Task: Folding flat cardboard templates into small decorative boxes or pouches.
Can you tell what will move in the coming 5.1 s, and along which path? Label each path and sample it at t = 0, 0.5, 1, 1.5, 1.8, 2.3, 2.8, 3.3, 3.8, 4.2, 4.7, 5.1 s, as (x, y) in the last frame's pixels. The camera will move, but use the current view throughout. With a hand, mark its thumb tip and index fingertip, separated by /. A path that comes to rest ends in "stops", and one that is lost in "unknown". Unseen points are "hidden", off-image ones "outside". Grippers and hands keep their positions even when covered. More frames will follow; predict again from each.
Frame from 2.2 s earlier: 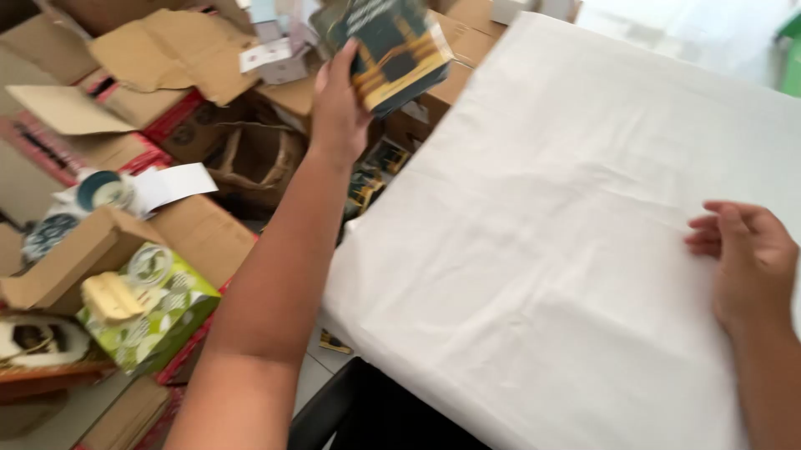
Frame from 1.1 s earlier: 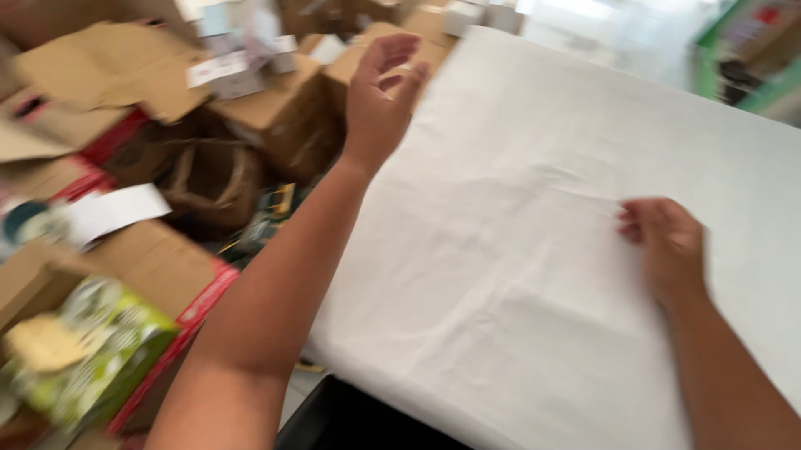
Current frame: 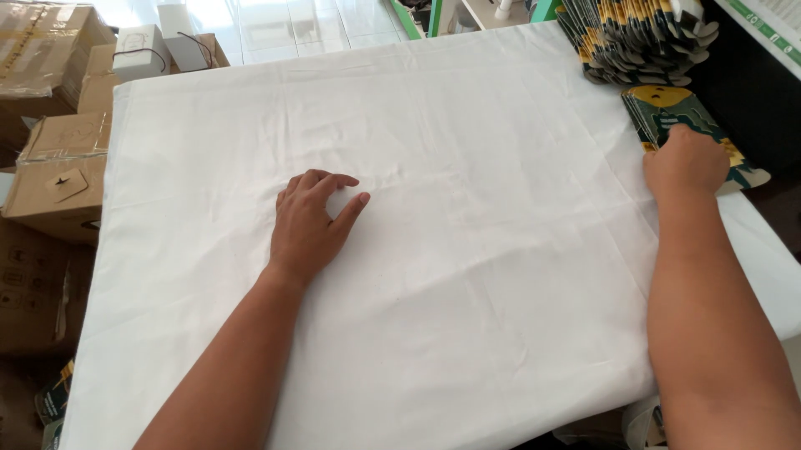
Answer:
green and gold gift box: (686, 122) (682, 77) (352, 153) (328, 180) (368, 186) (358, 170) (357, 175) (361, 187) (338, 189) (331, 190) (338, 189) (329, 197)
left hand: (361, 196)/(356, 187) (358, 193)/(352, 186) (289, 161)/(325, 199) (299, 168)/(311, 180) (239, 192)/(259, 157) (333, 188)/(328, 175) (362, 205)/(325, 165) (388, 239)/(315, 141) (375, 217)/(331, 162) (329, 213)/(331, 173) (307, 187)/(321, 180) (287, 179)/(299, 156)
right hand: (664, 157)/(673, 154) (691, 109)/(698, 113) (404, 148)/(398, 150) (399, 180)/(412, 101) (393, 181)/(395, 182) (390, 194)/(387, 164) (390, 197)/(393, 152) (374, 272)/(375, 190) (387, 200)/(377, 162) (374, 189)/(369, 166) (406, 151)/(402, 162) (417, 182)/(403, 163)

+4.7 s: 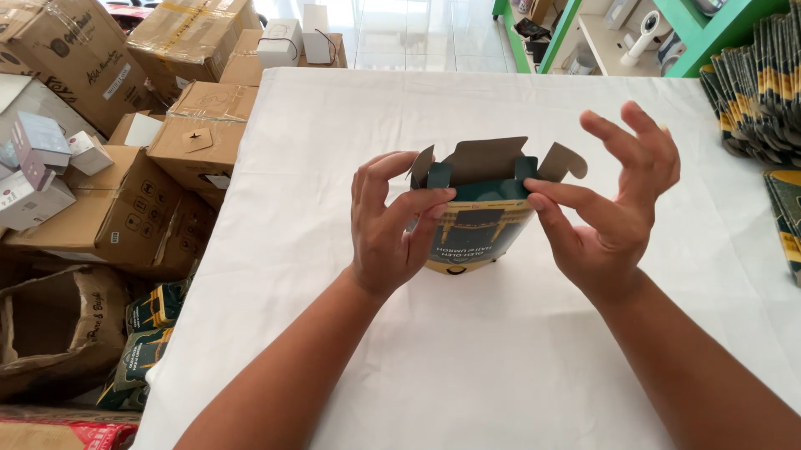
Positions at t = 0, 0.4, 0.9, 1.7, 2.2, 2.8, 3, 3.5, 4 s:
green and gold gift box: (481, 210) (475, 217) (493, 206) (490, 208) (478, 210) (495, 226) (486, 220) stops
left hand: (433, 197)/(447, 193) (419, 186)/(432, 167) (479, 248)/(485, 227) (473, 244)/(476, 225) (431, 202)/(418, 130) (487, 275)/(493, 213) (515, 290)/(515, 249) (511, 276)/(499, 230) (510, 273)/(496, 235)
right hand: (537, 185)/(527, 194) (545, 219)/(536, 198) (507, 243)/(528, 202) (500, 240)/(491, 229) (489, 262)/(530, 224) (526, 210)/(515, 204) (514, 259)/(510, 230) (513, 241)/(516, 222) (509, 246)/(510, 226)

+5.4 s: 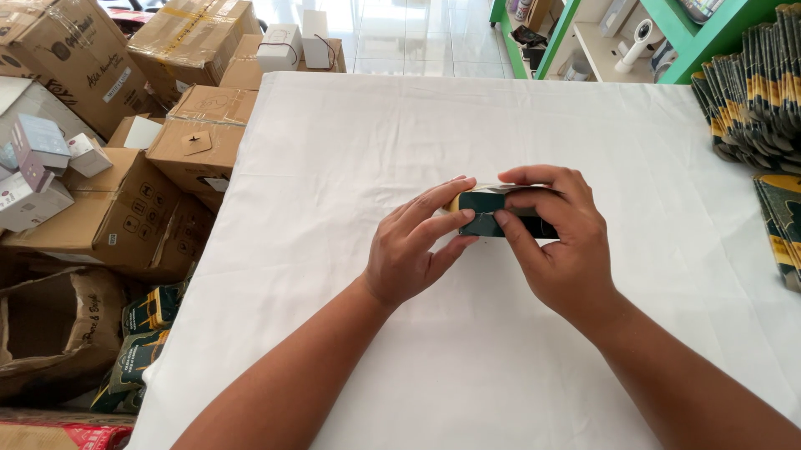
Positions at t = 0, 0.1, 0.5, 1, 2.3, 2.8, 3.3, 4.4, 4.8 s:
green and gold gift box: (496, 212) (496, 212) (496, 208) (488, 192) (475, 208) (481, 211) (482, 207) (479, 195) (475, 191)
left hand: (475, 233)/(467, 217) (476, 235)/(469, 217) (476, 234)/(470, 218) (448, 212)/(452, 194) (478, 214)/(478, 211) (481, 211)/(470, 212) (483, 219)/(480, 221) (440, 204)/(437, 165) (433, 196)/(431, 159)
right hand: (505, 210)/(504, 211) (505, 211)/(504, 212) (499, 227)/(510, 227) (532, 213)/(526, 176) (494, 210)/(492, 186) (498, 206)/(496, 186) (496, 207)/(496, 190) (517, 215)/(524, 168) (519, 206)/(530, 159)

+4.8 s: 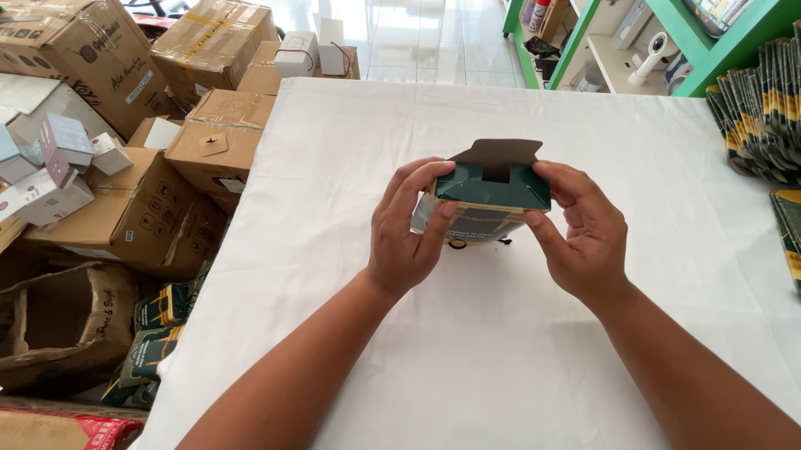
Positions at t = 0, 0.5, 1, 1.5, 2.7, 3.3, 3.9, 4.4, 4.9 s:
green and gold gift box: (488, 198) (489, 204) (504, 236) (487, 210) (495, 222) (496, 198) (494, 214) (493, 215) (512, 162)
left hand: (446, 201)/(446, 165) (485, 246)/(451, 189) (519, 304)/(511, 240) (497, 266)/(489, 203) (516, 278)/(495, 247) (492, 244)/(440, 166) (463, 218)/(472, 200) (474, 226)/(475, 193) (442, 192)/(425, 149)
right hand: (531, 214)/(543, 168) (492, 275)/(516, 186) (528, 230)/(527, 182) (522, 228)/(527, 166) (540, 211)/(528, 196) (517, 230)/(556, 158) (522, 223)/(526, 186) (523, 229)/(525, 197) (480, 250)/(457, 245)

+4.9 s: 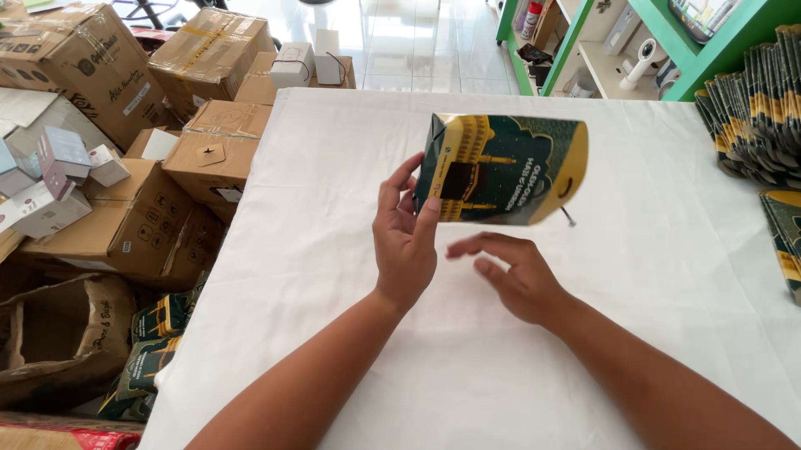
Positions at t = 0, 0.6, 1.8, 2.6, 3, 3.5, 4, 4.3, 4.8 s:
green and gold gift box: (503, 170) (505, 190) (456, 179) (454, 186) (458, 192) (456, 191) (463, 185) (445, 173) (463, 193)
left hand: (436, 200)/(418, 157) (481, 223)/(418, 151) (476, 211)/(417, 149) (478, 217)/(418, 157) (443, 193)/(442, 174) (437, 189)/(413, 177) (436, 177)/(412, 161) (469, 242)/(435, 147) (441, 192)/(440, 160)
right hand: (475, 257)/(452, 252) (550, 198)/(570, 180) (489, 199)/(513, 125) (488, 184)/(490, 173) (476, 207)/(473, 173) (482, 195)/(477, 176) (472, 210)/(532, 141) (490, 200)/(507, 142) (500, 175)/(511, 159)

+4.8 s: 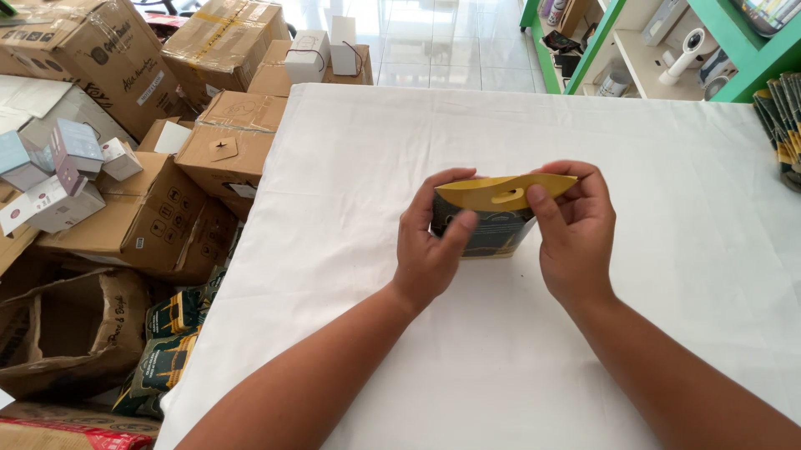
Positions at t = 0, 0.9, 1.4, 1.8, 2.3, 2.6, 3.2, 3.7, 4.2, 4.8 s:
green and gold gift box: (496, 211) (500, 217) (499, 224) (491, 218) (495, 222) (486, 226) (504, 226) (489, 207) (489, 182) (463, 159)
left hand: (472, 213)/(471, 174) (484, 205)/(482, 198) (479, 202)/(480, 209) (446, 187)/(477, 197) (501, 236)/(477, 196) (500, 239)/(484, 194) (494, 241)/(486, 201) (473, 189)/(430, 147) (482, 211)/(465, 166) (426, 177)/(428, 171)
right hand: (539, 191)/(550, 173) (534, 198)/(511, 195) (511, 199)/(503, 202) (533, 187)/(494, 191) (546, 177)/(567, 153) (512, 216)/(507, 211) (574, 162)/(581, 137) (516, 199)/(500, 205) (536, 197)/(533, 164) (558, 184)/(527, 202)

